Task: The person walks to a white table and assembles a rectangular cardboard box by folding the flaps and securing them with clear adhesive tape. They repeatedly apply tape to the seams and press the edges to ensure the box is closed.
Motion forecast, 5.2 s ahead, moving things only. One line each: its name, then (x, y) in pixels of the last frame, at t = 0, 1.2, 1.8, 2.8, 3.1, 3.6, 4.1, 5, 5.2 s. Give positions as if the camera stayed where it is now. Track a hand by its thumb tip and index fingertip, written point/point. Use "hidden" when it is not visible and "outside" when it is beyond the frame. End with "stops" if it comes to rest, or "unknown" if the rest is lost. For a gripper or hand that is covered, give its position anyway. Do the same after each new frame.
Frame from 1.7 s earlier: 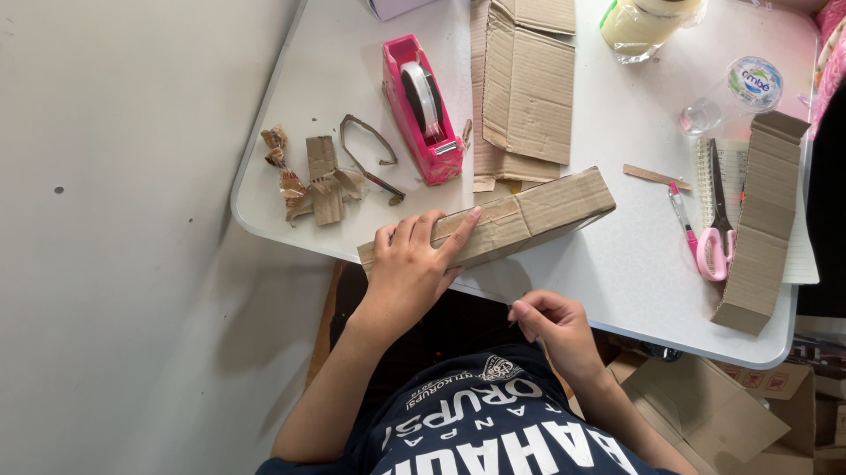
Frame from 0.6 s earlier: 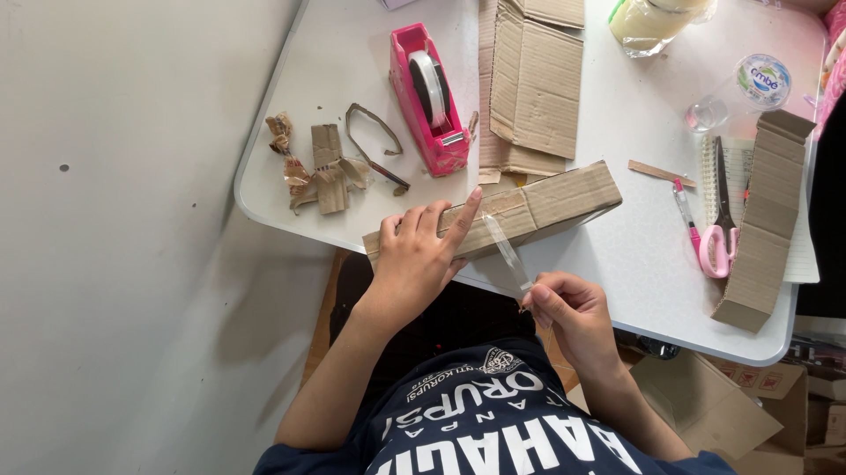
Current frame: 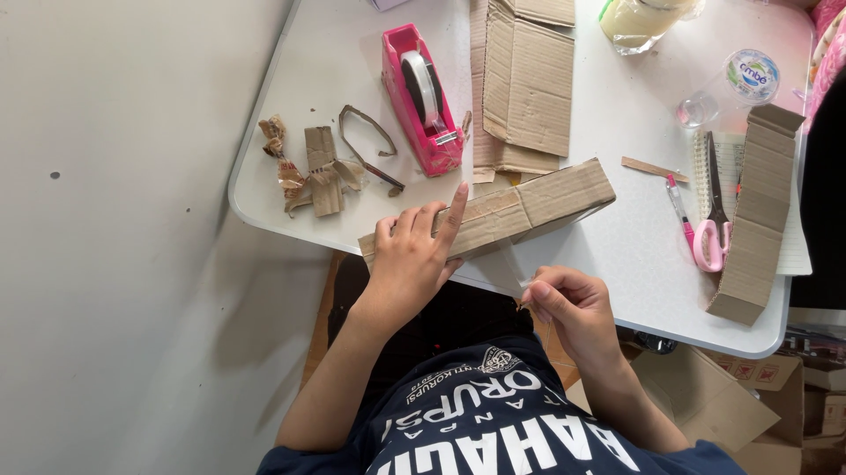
strip of clear tape: (504, 251) (497, 258) (500, 258) (487, 246) (486, 243) (485, 237) stops
right hand: (533, 284)/(526, 299) (524, 294)/(518, 304) (528, 293)/(520, 306) (497, 281)/(495, 285) (492, 271)/(489, 278) (486, 259)/(485, 270) (484, 254)/(485, 268) (484, 252)/(504, 258) (483, 253)/(500, 257)

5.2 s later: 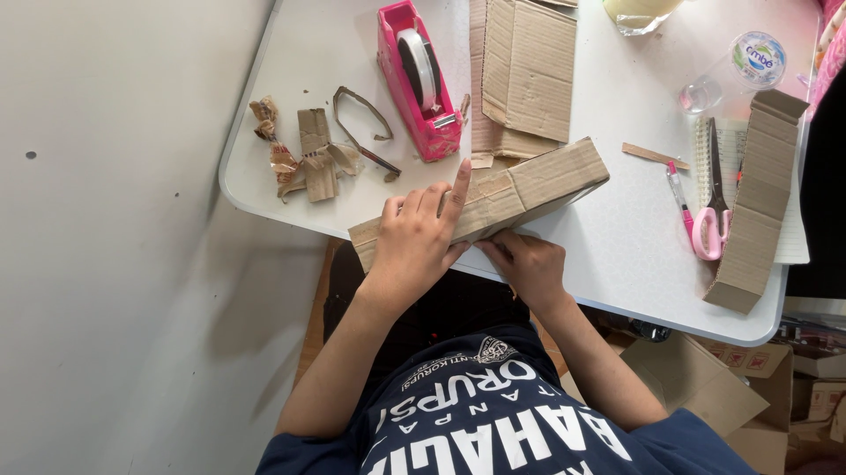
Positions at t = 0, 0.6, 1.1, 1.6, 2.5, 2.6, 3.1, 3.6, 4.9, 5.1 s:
long cardboard box: (480, 205) (481, 206) (482, 205) (483, 206) (479, 205) (479, 206) (480, 207) (482, 206) (458, 238) (447, 247)
pink tape dispenser: (419, 82) (419, 82) (419, 82) (419, 82) (419, 82) (419, 82) (419, 82) (419, 82) (419, 82) (425, 121)
strip of clear tape: (481, 220) (484, 216) (484, 205) (478, 196) hidden hidden hidden hidden (447, 186) (439, 196)
left hand: (461, 249)/(469, 166) (455, 251)/(469, 169) (457, 252)/(469, 166) (456, 250)/(469, 164) (454, 251)/(471, 166) (454, 251)/(470, 167) (455, 250)/(471, 166) (456, 249)/(472, 165) (416, 274)/(433, 213) (406, 280)/(423, 221)
right hand: (481, 241)/(499, 246) (491, 237)/(513, 240) (506, 239)/(497, 219) (471, 239)/(473, 190) (496, 237)/(493, 158) (496, 237)/(492, 159) (495, 236)/(492, 159) (496, 235)/(493, 160) (478, 185)/(470, 136) (454, 186)/(446, 148)

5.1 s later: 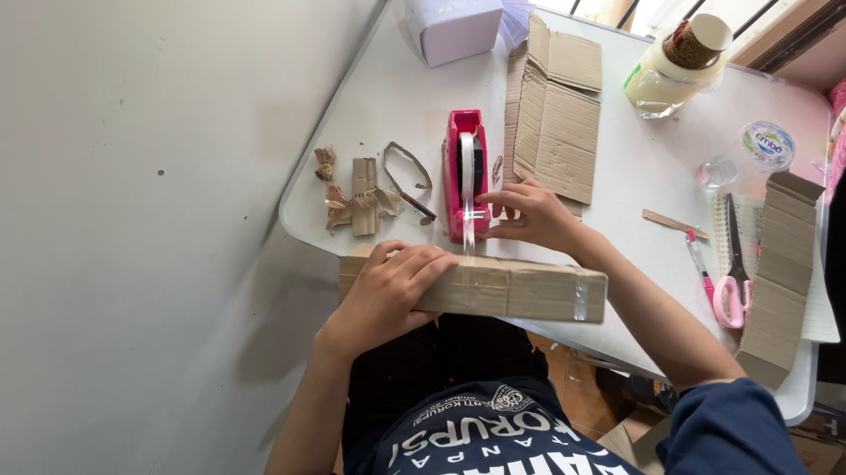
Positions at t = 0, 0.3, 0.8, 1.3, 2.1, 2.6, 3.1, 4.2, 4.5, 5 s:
long cardboard box: (473, 286) (476, 293) (478, 295) (482, 280) (476, 260) stops
pink tape dispenser: (465, 174) (458, 177) (462, 159) (466, 141) stops
strip of clear tape: (469, 240) (469, 245) (471, 235) (469, 221) (469, 287) hidden hidden hidden hidden hidden
left hand: (432, 314)/(454, 260) (435, 319)/(454, 269) (439, 324)/(456, 275) (446, 293)/(467, 282) (413, 284)/(353, 238) (411, 287)/(356, 224) (412, 289)/(364, 228) (488, 319)/(461, 222) (470, 314)/(467, 216) (456, 301)/(468, 216)
right hand: (482, 234)/(478, 200) (478, 228)/(480, 210) (475, 207)/(483, 195) (485, 202)/(483, 152) (499, 309)/(492, 226) (474, 306)/(484, 225) (473, 303)/(482, 226) (476, 308)/(500, 211) (472, 308)/(495, 210) (468, 298)/(468, 271)

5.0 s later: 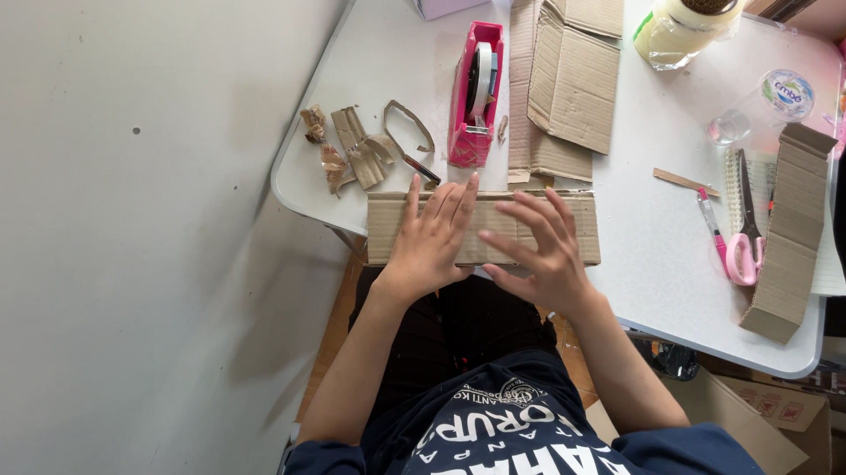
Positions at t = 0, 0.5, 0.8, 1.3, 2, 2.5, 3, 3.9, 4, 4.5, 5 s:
long cardboard box: (482, 228) (482, 229) (482, 228) (484, 227) (484, 227) (484, 227) (482, 228) (467, 242) (473, 243) (476, 258) (476, 247)
strip of clear tape: hidden (478, 249) (479, 237) (483, 201) (481, 197) (480, 197) (475, 188) (465, 168) (469, 168) (477, 184) (475, 178)
left hand: (463, 269)/(476, 177) (467, 273)/(477, 179) (465, 270)/(477, 180) (465, 270)/(478, 179) (465, 268)/(474, 186) (464, 269)/(473, 188) (464, 276)/(472, 185) (441, 290)/(464, 178) (443, 290)/(468, 181) (441, 301)/(475, 212) (443, 266)/(470, 234)
right hand: (478, 264)/(478, 235) (487, 261)/(479, 255) (488, 247)/(480, 239) (488, 225)/(480, 208) (489, 224)/(480, 196) (482, 226)/(478, 197) (518, 208)/(526, 158) (470, 171)/(476, 147) (469, 170)/(475, 151) (480, 157)/(487, 144) (494, 146)/(493, 124)

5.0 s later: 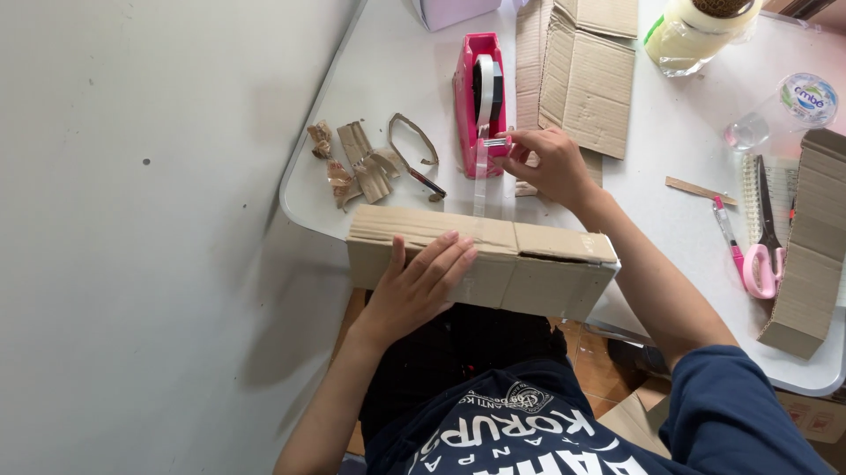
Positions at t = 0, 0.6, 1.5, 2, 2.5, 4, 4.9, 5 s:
long cardboard box: (481, 263) (485, 254) (487, 240) (492, 242) (494, 243) (509, 278) (518, 276) (518, 277)
strip of clear tape: (480, 193) (486, 193) (486, 188) (487, 192) (488, 193) (498, 211) (504, 214) (504, 215)
left hand: (449, 280)/(475, 251) (474, 275)/(496, 255) (482, 274)/(477, 189) (483, 273)/(477, 185) (484, 275)/(482, 191) (495, 310)/(494, 228) (503, 310)/(504, 224) (503, 312)/(504, 225)
right hand: (500, 158)/(499, 136) (518, 284)/(511, 208) (512, 276)/(511, 197) (479, 248)/(496, 200) (522, 193)/(519, 180) (495, 165)/(493, 180) stops

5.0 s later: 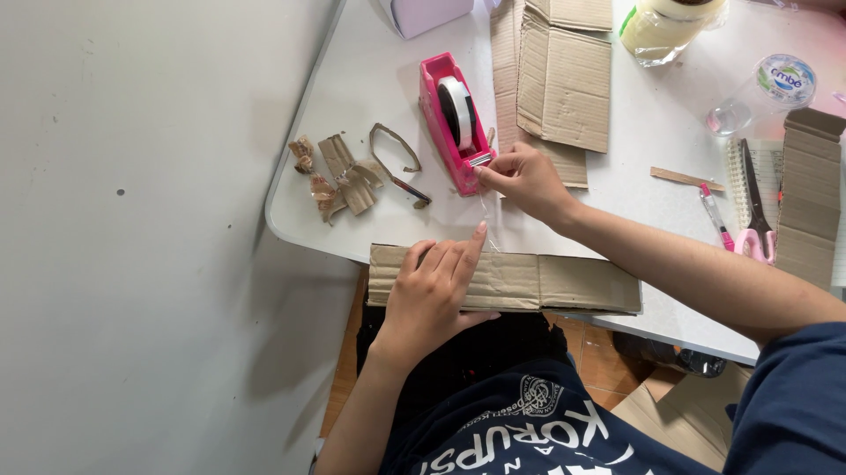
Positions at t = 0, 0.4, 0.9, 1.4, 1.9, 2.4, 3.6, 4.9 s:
long cardboard box: (504, 280) (503, 279) (502, 281) (494, 289) (491, 299) stops
strip of clear tape: (489, 218) (491, 220) (492, 226) (496, 228) (493, 252) (498, 265) (492, 274) (493, 270)
left hand: (492, 316)/(484, 229) (493, 313)/(485, 229) (488, 314)/(485, 233) (474, 294)/(487, 267) (466, 300)/(485, 287) (462, 302)/(485, 291) (484, 333)/(482, 312) (516, 358)/(492, 287)
right hand: (476, 174)/(480, 184) (478, 171)/(483, 179) (483, 179)/(486, 190) (503, 182)/(502, 187) (503, 209)/(503, 216) (501, 229)/(498, 232) (500, 240)/(500, 251) (494, 246)/(489, 250)

